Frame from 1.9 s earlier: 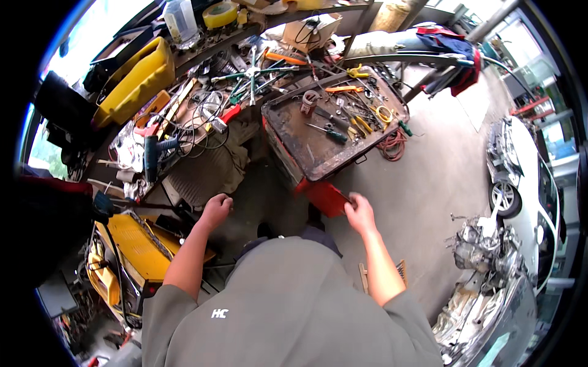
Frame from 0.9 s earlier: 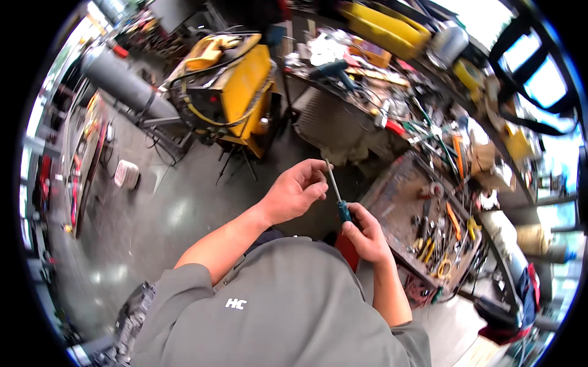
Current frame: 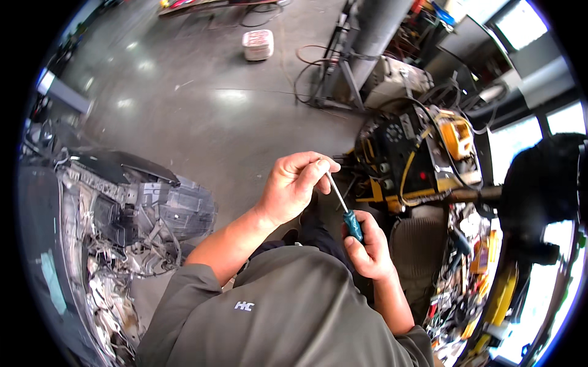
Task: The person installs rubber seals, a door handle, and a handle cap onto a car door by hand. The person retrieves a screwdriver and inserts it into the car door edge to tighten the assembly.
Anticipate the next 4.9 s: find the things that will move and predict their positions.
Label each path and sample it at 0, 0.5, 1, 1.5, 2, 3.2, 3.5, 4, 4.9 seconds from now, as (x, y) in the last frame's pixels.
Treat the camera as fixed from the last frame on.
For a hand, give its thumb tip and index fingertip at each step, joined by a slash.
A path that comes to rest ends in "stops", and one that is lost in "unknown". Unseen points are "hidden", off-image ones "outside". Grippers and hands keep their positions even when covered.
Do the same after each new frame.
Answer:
green-handled screwdriver: (346, 209) (339, 115) (299, 59) (261, 17) outside outside outside outside (129, 3)
left hand: (324, 163)/(335, 171) (235, 48)/(239, 65) (271, 51)/(268, 49) (192, 13)/(191, 15) (191, 1)/outside (143, 4)/(143, 3) (142, 4)/(142, 3) (136, 2)/(136, 2) (122, 8)/(122, 8)
right hand: (349, 238)/(348, 221) (351, 138)/(348, 124) (317, 81)/(313, 68) (268, 18)/(264, 9) (229, 1)/outside outside outside outside (135, 3)/(133, 2)

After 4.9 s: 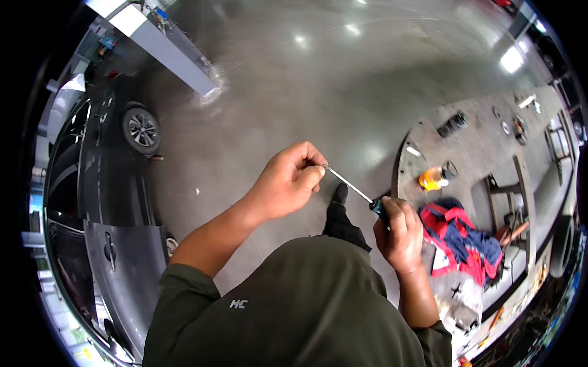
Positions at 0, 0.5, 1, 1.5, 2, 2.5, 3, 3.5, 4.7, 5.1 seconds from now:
green-handled screwdriver: (367, 198) (369, 50) outside outside outside outside outside outside outside outside
left hand: (316, 170)/(319, 172) (326, 39)/(328, 39) outside outside outside outside outside outside outside outside
right hand: (380, 220)/(385, 199) (389, 63)/(383, 47) (401, 11)/outside outside outside outside outside outside outside outside

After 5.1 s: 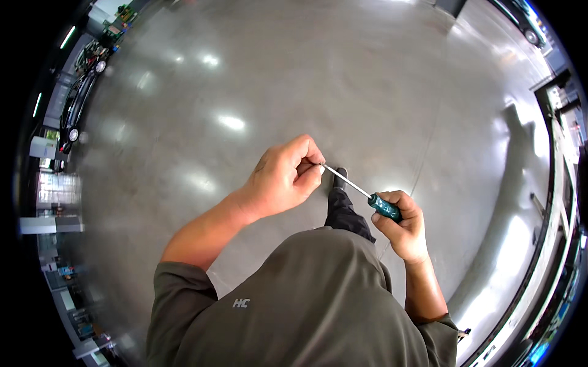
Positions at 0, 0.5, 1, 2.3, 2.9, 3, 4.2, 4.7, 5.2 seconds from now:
green-handled screwdriver: (365, 194) (325, 16) outside outside outside outside outside outside outside
left hand: (315, 170)/(314, 167) (289, 10)/(289, 8) outside outside outside outside outside outside outside
right hand: (379, 218)/(379, 202) (343, 25)/(340, 28) outside outside outside outside outside outside outside

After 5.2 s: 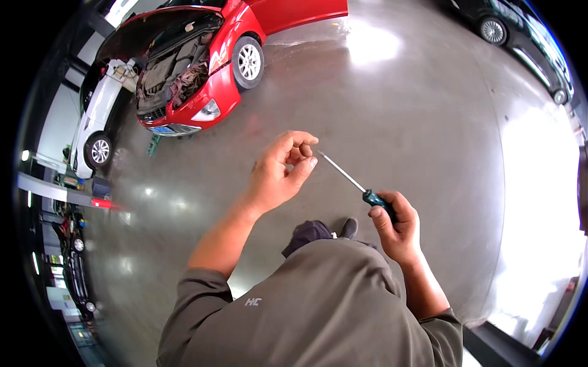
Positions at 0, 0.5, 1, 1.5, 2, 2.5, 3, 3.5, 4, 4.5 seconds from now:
green-handled screwdriver: (361, 188) (370, 54) (384, 3) outside outside outside outside outside (368, 0) (368, 2)
left hand: (310, 158)/(308, 162) (337, 40)/(337, 38) outside outside outside outside outside outside (359, 3)/(361, 3) (355, 7)/(356, 6)
right hand: (373, 211)/(375, 202) (382, 71)/(386, 59) (388, 12)/(392, 11) outside outside outside outside outside outside outside

